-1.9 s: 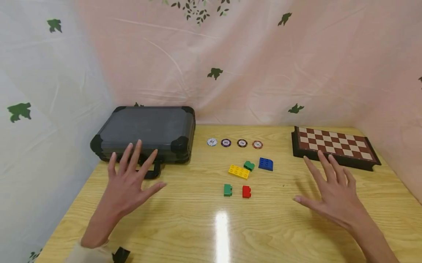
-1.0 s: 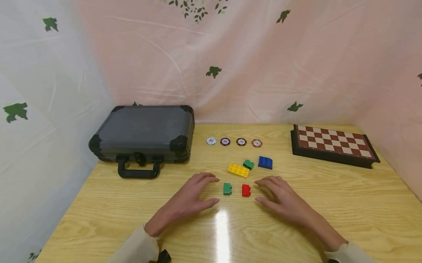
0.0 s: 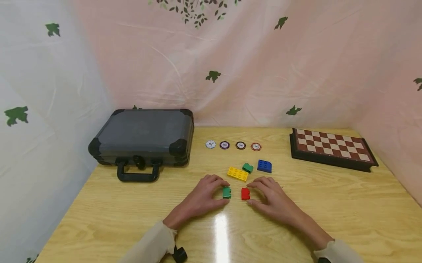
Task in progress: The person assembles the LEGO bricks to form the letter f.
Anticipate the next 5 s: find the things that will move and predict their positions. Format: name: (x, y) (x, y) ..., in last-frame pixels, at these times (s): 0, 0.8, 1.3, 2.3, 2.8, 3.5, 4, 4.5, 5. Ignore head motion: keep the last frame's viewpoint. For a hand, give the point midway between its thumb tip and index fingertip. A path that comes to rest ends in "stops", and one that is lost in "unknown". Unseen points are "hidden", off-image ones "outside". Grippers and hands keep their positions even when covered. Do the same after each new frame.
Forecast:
small red LEGO brick: (245, 194) (245, 193) (246, 193) (245, 192) (243, 192) (240, 191) (238, 190) stops
right hand: (247, 193) (246, 195) (246, 194) (246, 192) (243, 193) (240, 192) (238, 191) stops

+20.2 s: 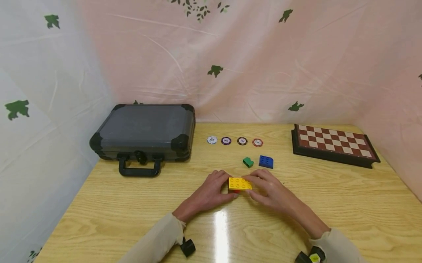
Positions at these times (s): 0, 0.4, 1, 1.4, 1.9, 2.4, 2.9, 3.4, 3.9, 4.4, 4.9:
right hand: (246, 185) (245, 185) (250, 179) (254, 170) (253, 164) (251, 163) (248, 162) (247, 162) (247, 162) (249, 163) (248, 166)

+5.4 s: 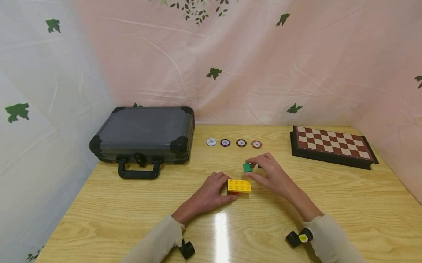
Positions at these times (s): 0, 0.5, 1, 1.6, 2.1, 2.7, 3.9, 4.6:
small green LEGO brick: (248, 168) (246, 171) (244, 173) (241, 178) (239, 181) stops
right hand: (247, 170) (245, 173) (243, 173) (239, 179) (237, 182) stops

